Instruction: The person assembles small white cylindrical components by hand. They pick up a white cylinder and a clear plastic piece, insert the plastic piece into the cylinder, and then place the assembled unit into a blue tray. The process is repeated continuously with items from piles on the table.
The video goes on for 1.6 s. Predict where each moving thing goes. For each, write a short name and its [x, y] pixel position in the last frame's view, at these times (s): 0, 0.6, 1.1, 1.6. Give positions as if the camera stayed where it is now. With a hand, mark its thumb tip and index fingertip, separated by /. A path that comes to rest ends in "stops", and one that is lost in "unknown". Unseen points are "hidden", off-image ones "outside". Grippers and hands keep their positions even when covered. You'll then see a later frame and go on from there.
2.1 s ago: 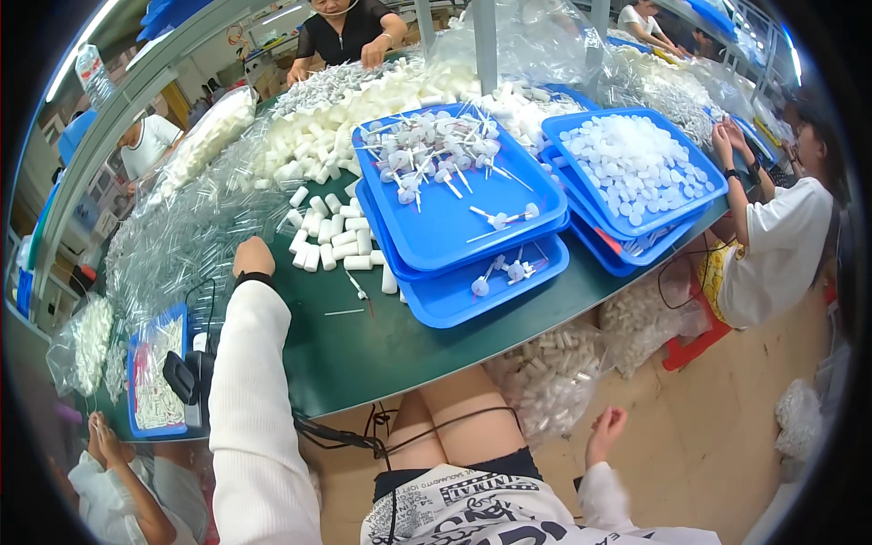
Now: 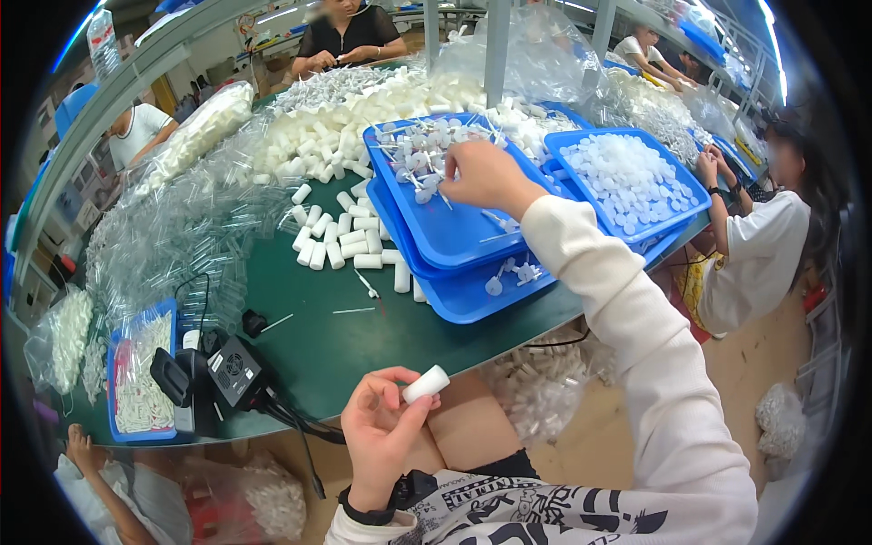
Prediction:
white plastic cylinder: [425, 384] [423, 365] [430, 358] [430, 379]
translucent round plastic piece with white stem: hidden hidden [532, 120] [508, 358]
left hand: [424, 399]/[399, 403] [414, 378]/[392, 385] [415, 372]/[394, 379] [413, 388]/[385, 398]
right hand: [448, 186]/[455, 176] [507, 197]/[507, 184] [538, 152]/[537, 147] [477, 378]/[474, 364]

